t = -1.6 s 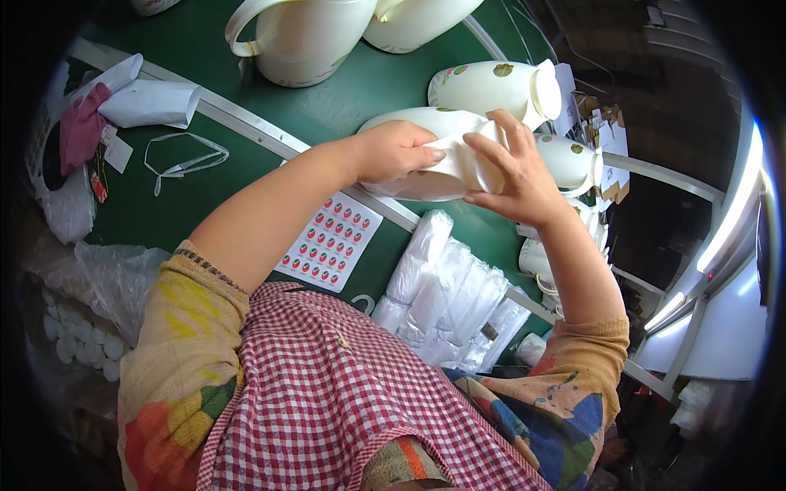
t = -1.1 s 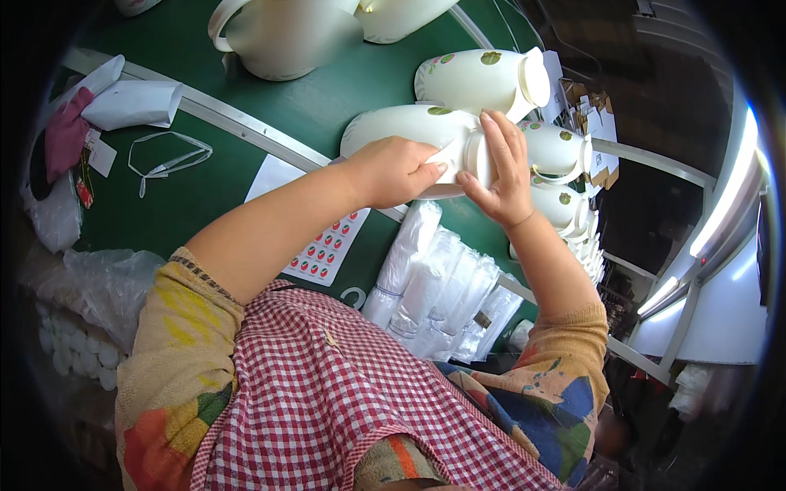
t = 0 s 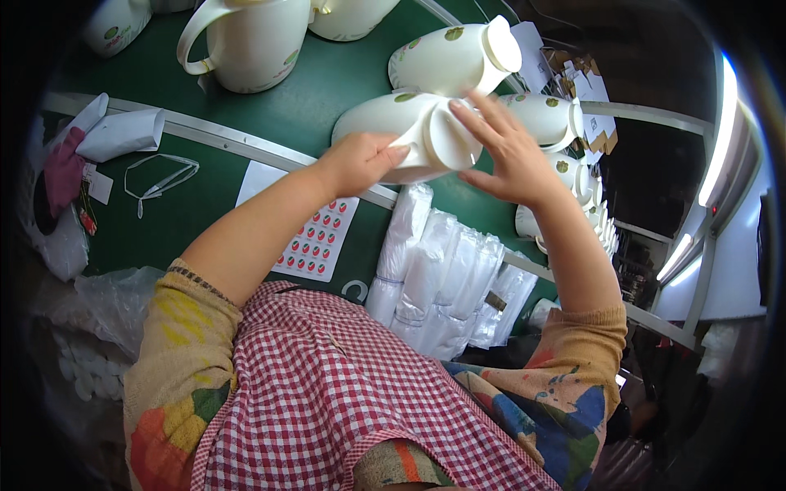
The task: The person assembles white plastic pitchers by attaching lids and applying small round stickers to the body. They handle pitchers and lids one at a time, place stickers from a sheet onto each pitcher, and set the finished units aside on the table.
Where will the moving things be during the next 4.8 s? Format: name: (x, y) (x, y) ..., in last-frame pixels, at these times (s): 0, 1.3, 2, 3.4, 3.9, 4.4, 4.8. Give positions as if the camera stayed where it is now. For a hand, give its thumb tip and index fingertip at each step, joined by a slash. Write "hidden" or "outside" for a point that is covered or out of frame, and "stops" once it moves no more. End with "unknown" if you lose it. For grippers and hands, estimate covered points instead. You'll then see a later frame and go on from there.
white plastic pitcher: (403, 137) (408, 140) (415, 80) (413, 95) stops
white plastic pitcher: (452, 60) (452, 60) (453, 18) (384, 26) stops
white plastic pitcher: (255, 41) (255, 41) (255, 41) (288, 40) (291, 43) stops
left hand: (405, 151)/(406, 157) (427, 179)/(414, 180) (419, 117)/(409, 112) (289, 64)/(259, 19) (292, 64)/(258, 17) (289, 64)/(258, 17) (296, 65)/(265, 17)
right hand: (452, 168)/(457, 100) (438, 130)/(465, 104) (476, 35)/(476, 37) (312, 21)/outside (286, 21)/outside (303, 3)/outside outside

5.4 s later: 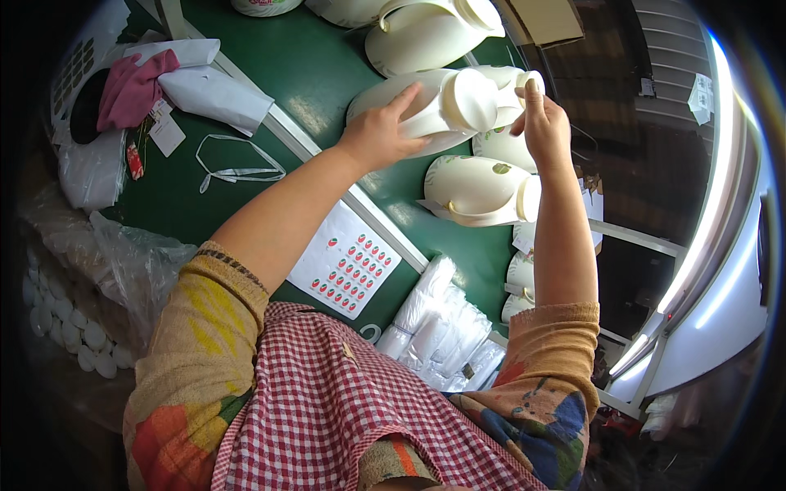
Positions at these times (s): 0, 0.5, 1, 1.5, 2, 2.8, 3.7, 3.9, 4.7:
white plastic pitcher: (418, 112) (419, 113) (424, 116) (417, 126) (381, 65) (375, 52) stops
white plastic pitcher: (508, 91) (508, 91) (508, 91) (508, 91) (489, 104) (487, 105) (455, 119) (457, 119) (460, 124)
left hand: (424, 142)/(414, 83) (424, 144)/(415, 85) (422, 147)/(415, 88) (407, 134)/(415, 89) (355, 77)/(346, 41) (496, 129)/(492, 124) (461, 154)/(462, 148) (462, 153)/(461, 147) (461, 157)/(459, 153)
right hand: (513, 88)/(515, 88) (473, 98)/(487, 77) (462, 133)/(461, 68) (436, 129)/(450, 86) (544, 101)/(553, 96) (528, 113)/(538, 82) (522, 110)/(536, 100) (533, 113)/(532, 115) (489, 130)/(511, 97)

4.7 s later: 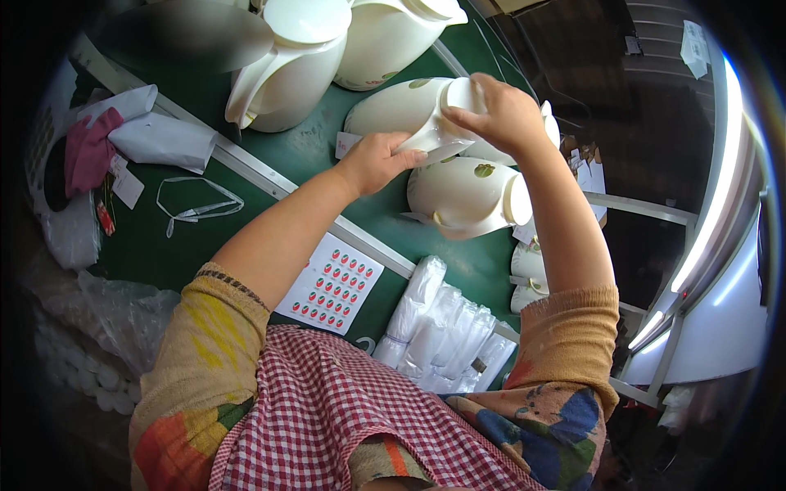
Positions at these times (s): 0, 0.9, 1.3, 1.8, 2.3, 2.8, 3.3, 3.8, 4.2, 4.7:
white plastic pitcher: (411, 119) (434, 133) stops
white plastic pitcher: (391, 39) (395, 33) (382, 29) (396, 46) (403, 50) (411, 52) (409, 54) stops
left hand: (421, 155)/(422, 150) (357, 113)/(349, 67) (409, 71)/(413, 16) (421, 64)/(400, 25) (420, 69)/(402, 25) (424, 68)/(408, 25) (425, 70)/(408, 28) (426, 70)/(411, 29) stops
right hand: (450, 118)/(474, 75) (452, 27)/(471, 16) (425, 23)/outside (424, 41)/outside (447, 47)/(432, 0) (455, 51)/outside (433, 32)/(459, 9) (450, 37)/(469, 13) (445, 54)/(461, 7) (438, 52)/(456, 9)

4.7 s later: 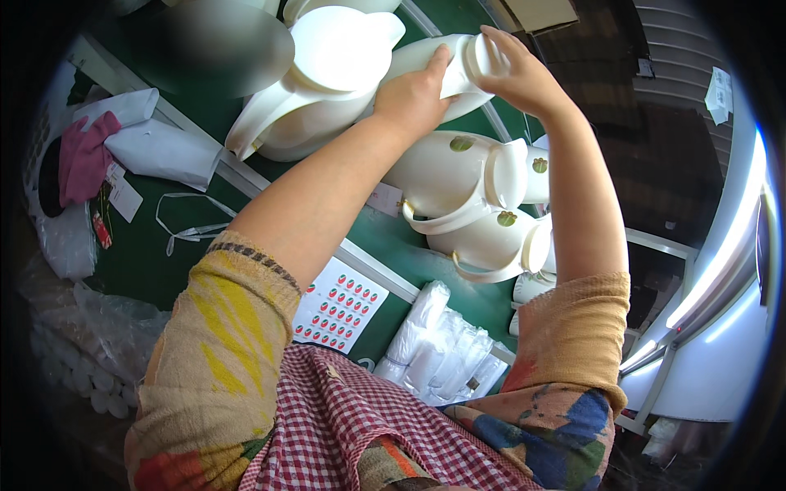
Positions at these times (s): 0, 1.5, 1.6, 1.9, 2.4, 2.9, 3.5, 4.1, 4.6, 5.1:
white plastic pitcher: (434, 79) (437, 82) (438, 82) (437, 81) (442, 86) (432, 92) (425, 163) hidden hidden hidden
sheet of round stickers: (333, 304) (333, 304) (333, 304) (333, 304) (333, 304) (333, 304) (333, 304) (314, 289) (318, 290) (337, 295)
left hand: (452, 99)/(440, 50) (454, 104)/(444, 55) (454, 103)/(444, 55) (452, 102)/(442, 54) (456, 105)/(447, 57) (453, 109)/(441, 62) (285, 268)/(281, 230) (263, 313)/(233, 284) (284, 309)/(280, 300) (306, 324)/(302, 308)
right hand: (466, 78)/(486, 29) (487, 55)/(510, 41) (492, 55)/(512, 45) (517, 59)/(519, 61) (477, 94)/(496, 43) (463, 71)/(476, 42) (373, 302)/(380, 270) (318, 325)/(327, 297) (326, 326)/(330, 311) (315, 342)/(317, 334)

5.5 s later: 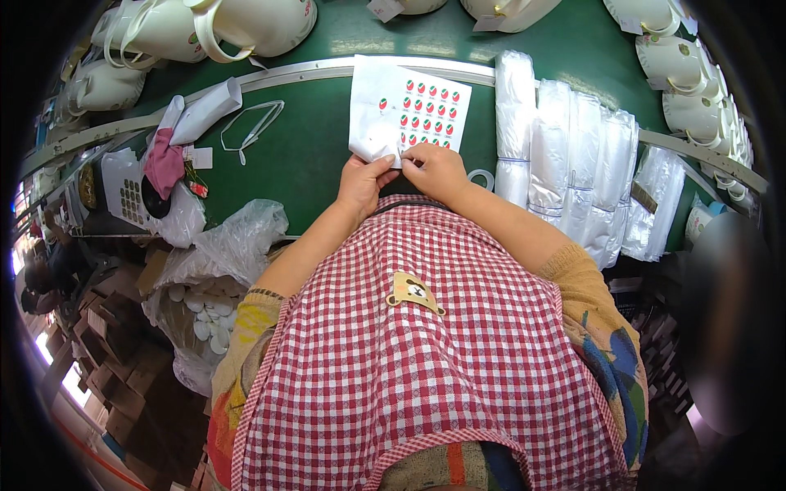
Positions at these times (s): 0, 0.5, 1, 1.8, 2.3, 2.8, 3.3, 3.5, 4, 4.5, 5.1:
sheet of round stickers: (408, 113) (408, 109) (411, 104) (419, 113) (420, 106) (421, 107) (423, 106) (413, 105) (413, 120) (403, 107) (406, 104)
round red and green sticker: hidden hidden (385, 159) (364, 182) (365, 185) (366, 185) (372, 183) (364, 184) (370, 182) (372, 190) (372, 190)
round red and green sticker: hidden hidden hidden hidden (420, 149) (425, 148) (370, 164) (367, 169) (375, 169) (376, 176) (376, 176)
left hand: (389, 155)/(384, 144) (393, 156)/(386, 143) (385, 139)/(383, 133) (399, 143)/(400, 140) (403, 143)/(402, 138) (404, 145)/(401, 139) (398, 152)/(401, 146) (388, 141)/(394, 136) (407, 146)/(407, 147) stops
right hand: (401, 164)/(405, 161) (405, 160)/(408, 161) (389, 164)/(393, 159) (416, 162)/(421, 154) (421, 159)/(424, 155) (428, 155)/(428, 154) (389, 170)/(381, 162) (403, 158)/(393, 146) (421, 173)/(431, 167) (411, 167)/(421, 162) (424, 157)/(424, 156)

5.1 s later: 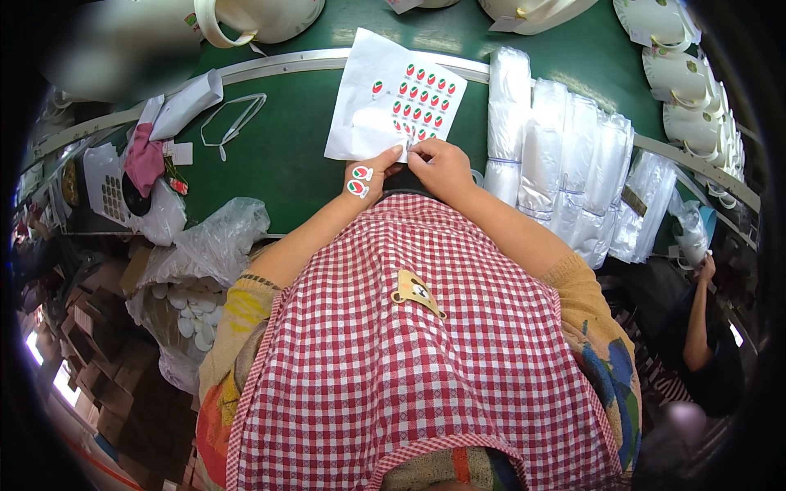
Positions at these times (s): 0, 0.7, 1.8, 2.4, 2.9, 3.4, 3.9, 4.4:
sheet of round stickers: (394, 98) (399, 91) (389, 96) (396, 97) (409, 98) (412, 96) (411, 94) (411, 85)
round red and green sticker: (356, 188) (355, 156) (362, 176) (363, 177) (375, 183) (378, 189) (384, 193) hidden
round red and green sticker: (361, 173) (357, 143) (367, 163) (369, 162) (383, 170) (388, 177) (396, 182) hidden
round red and green sticker: (409, 142) (343, 182) (353, 198) (355, 198) (361, 202) (362, 206) (367, 210) (367, 187)
round red and green sticker: hidden hidden (422, 139) (425, 138) (429, 143) (432, 147) (432, 149) (342, 159)
left hand: (397, 147)/(394, 140) (387, 121)/(398, 120) (409, 142)/(409, 140) (410, 145)/(407, 141) (416, 151)/(409, 139) (420, 158)/(411, 137) (416, 158)/(411, 134) (417, 138)/(419, 126)
right hand: (411, 156)/(411, 154) (362, 196)/(360, 188) (416, 153)/(423, 151) (426, 148)/(428, 149) (430, 153)/(431, 155) (431, 154)/(435, 162) (433, 154)/(438, 162) (365, 171)/(363, 165)

